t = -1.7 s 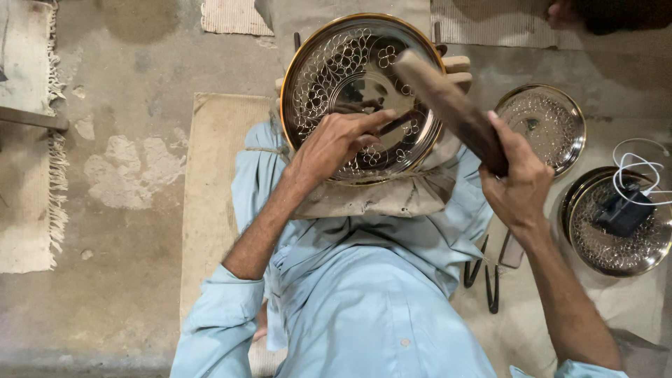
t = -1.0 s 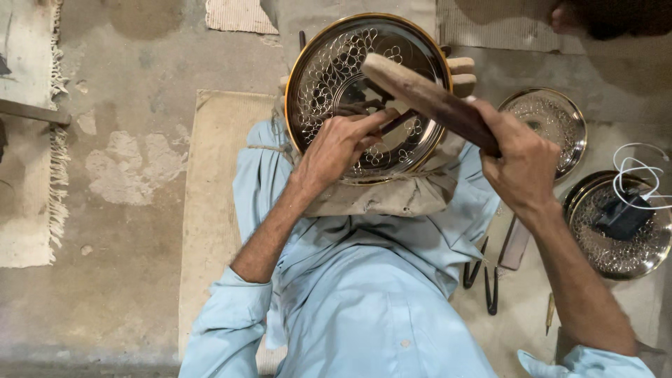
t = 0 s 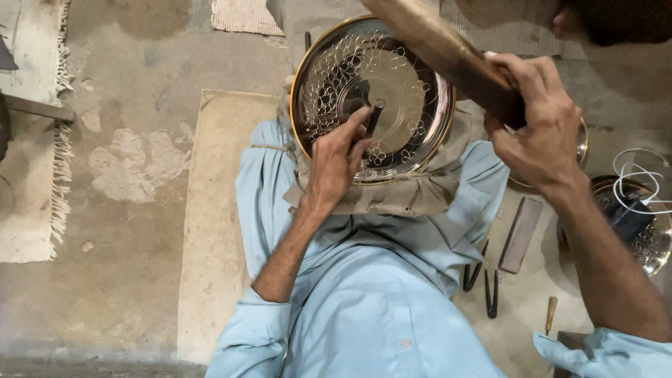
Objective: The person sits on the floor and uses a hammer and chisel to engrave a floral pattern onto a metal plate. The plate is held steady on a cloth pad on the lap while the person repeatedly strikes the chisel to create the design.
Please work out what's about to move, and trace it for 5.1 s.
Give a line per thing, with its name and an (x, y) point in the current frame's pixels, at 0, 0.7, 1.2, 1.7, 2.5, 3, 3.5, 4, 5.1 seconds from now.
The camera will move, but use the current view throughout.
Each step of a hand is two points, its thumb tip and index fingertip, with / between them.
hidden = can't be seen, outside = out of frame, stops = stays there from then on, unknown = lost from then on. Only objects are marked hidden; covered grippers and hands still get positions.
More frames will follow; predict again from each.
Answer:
wooden stick mallet: (462, 65) (435, 94) (430, 95) (432, 89) (452, 125) (462, 166) (503, 141) (498, 110) (450, 65)
small dark metal chisel: (373, 120) (352, 134) (351, 136) (355, 125) (391, 138) (412, 159) (383, 121) (391, 125) (367, 121)
left hand: (367, 141)/(365, 108) (361, 139)/(347, 126) (361, 142)/(343, 127) (366, 140)/(354, 118) (385, 157)/(401, 125) (384, 155)/(416, 145) (375, 145)/(382, 107) (379, 147)/(390, 113) (364, 144)/(359, 110)
right hand: (496, 111)/(501, 58) (454, 94)/(406, 71) (435, 102)/(400, 71) (475, 96)/(437, 60) (496, 159)/(497, 135) (482, 183)/(489, 169) (500, 177)/(514, 154) (507, 160)/(527, 119) (479, 113)/(473, 58)

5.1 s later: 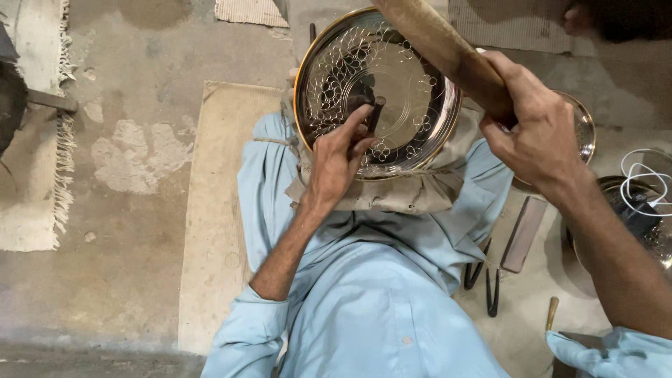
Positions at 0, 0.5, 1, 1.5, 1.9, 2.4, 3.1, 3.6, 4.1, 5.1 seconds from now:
wooden stick mallet: (462, 61) (431, 76) (474, 104) (495, 164) (462, 185) (479, 131) (435, 81) (468, 85) (472, 112) (480, 174)
small dark metal chisel: (374, 118) (350, 130) (379, 119) (416, 156) (412, 164) (363, 124) (361, 126) (381, 123) (390, 120) (400, 141)
left hand: (370, 140)/(366, 106) (362, 143)/(342, 117) (382, 142)/(377, 106) (393, 160)/(427, 144) (398, 161)/(432, 152) (371, 142)/(358, 111) (373, 146)/(357, 115) (378, 145)/(376, 112) (382, 141)/(387, 112) (374, 149)/(407, 128)
right hand: (490, 111)/(487, 54) (479, 112)/(453, 45) (517, 134)/(509, 84) (483, 194)/(504, 183) (472, 209)/(479, 191) (484, 177)/(501, 137) (474, 104)/(448, 47) (503, 116)/(498, 63) (505, 131)/(493, 90) (490, 201)/(502, 178)

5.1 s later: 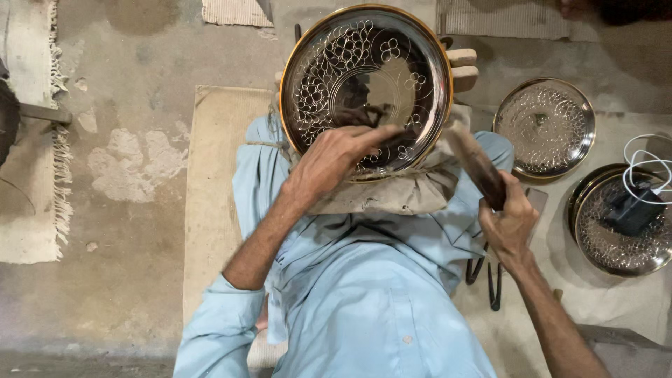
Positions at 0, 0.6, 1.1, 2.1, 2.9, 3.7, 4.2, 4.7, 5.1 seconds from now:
wooden stick mallet: (478, 168) (468, 80) (438, 81) (474, 101) (521, 190) (472, 144) (447, 64) (452, 83) (454, 89)
small dark metal chisel: (391, 139) (356, 119) (351, 119) (361, 119) (413, 157) (365, 124) (348, 125) (359, 123) (372, 120)
left hand: (365, 148)/(397, 125) (359, 141)/(347, 109) (354, 140)/(346, 111) (368, 136)/(357, 103) (388, 160)/(418, 145) (371, 141)/(362, 107) (364, 142)/(342, 114) (365, 141)/(351, 110) (372, 146)/(365, 111)
right hand: (489, 195)/(500, 171) (504, 122)/(505, 69) (483, 89)/(450, 47) (509, 108)/(481, 72) (487, 195)/(505, 188) (481, 182)/(492, 156) (503, 94)/(470, 38) (492, 111)/(462, 58) (495, 106)/(485, 70)

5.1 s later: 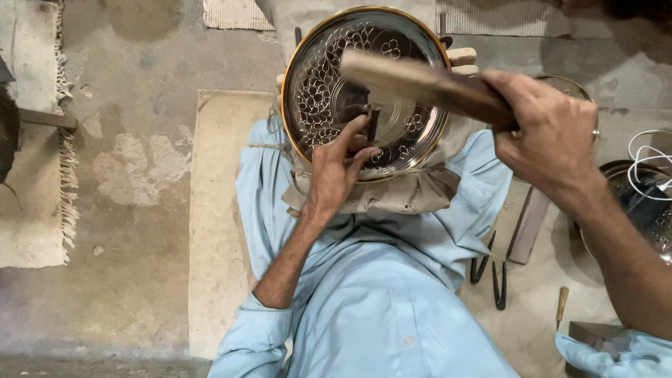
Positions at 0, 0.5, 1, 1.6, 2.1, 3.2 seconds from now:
wooden stick mallet: (454, 92) (486, 119) (521, 184) (456, 108) (466, 86) (468, 106)
small dark metal chisel: (373, 125) (390, 138) (407, 160) (342, 132) (342, 138) (344, 140)
left hand: (373, 150)/(365, 116) (381, 159)/(397, 124) (380, 170)/(412, 147) (357, 151)/(335, 121) (358, 151)/(335, 122) (359, 144)/(337, 122)
right hand: (495, 109)/(484, 73) (502, 155)/(514, 121) (489, 185)/(504, 180) (484, 146)/(485, 102) (474, 83)/(414, 67) (486, 108)/(438, 80)

